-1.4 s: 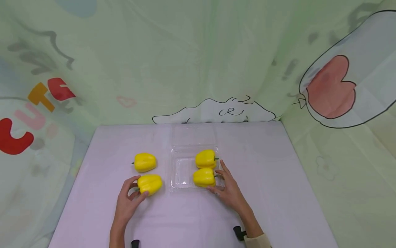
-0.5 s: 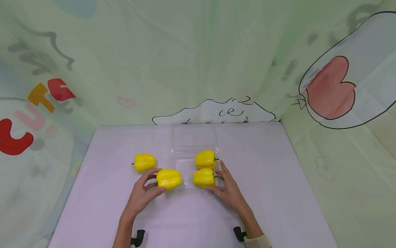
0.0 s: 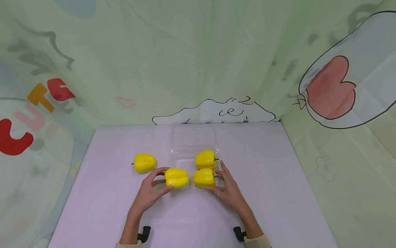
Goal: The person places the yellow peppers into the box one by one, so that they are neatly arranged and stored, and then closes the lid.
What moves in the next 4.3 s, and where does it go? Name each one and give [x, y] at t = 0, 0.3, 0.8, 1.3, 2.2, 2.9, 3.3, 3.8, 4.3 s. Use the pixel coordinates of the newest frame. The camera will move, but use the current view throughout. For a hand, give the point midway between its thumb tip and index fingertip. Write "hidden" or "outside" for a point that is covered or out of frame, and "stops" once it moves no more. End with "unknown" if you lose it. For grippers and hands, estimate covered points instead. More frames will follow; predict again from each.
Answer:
left hand: [181, 177] [184, 176] [187, 177] [188, 176] stops

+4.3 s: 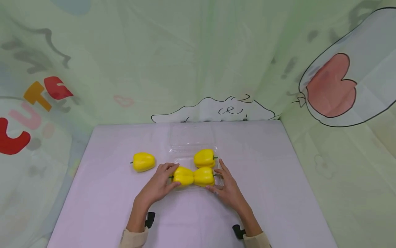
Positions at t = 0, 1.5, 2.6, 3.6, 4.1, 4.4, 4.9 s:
left hand: [189, 174] [188, 177] [188, 177] [182, 174] [149, 161] stops

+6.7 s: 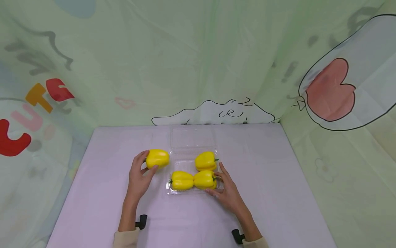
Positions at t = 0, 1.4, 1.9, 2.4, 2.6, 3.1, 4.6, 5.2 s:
yellow bell pepper: [158, 159] [181, 161] [182, 162] stops
left hand: [163, 158] [187, 160] [188, 161] [189, 162] [190, 161] [190, 161] [181, 155] [177, 145]

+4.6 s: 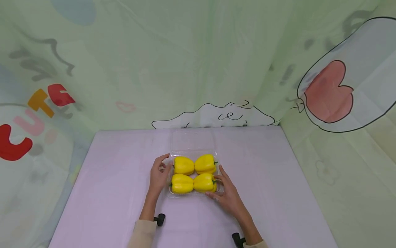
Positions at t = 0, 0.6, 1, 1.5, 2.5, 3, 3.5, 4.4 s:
left hand: [181, 158] [177, 147] [179, 145] [179, 143] [175, 170] [175, 186] [176, 187] [178, 189]

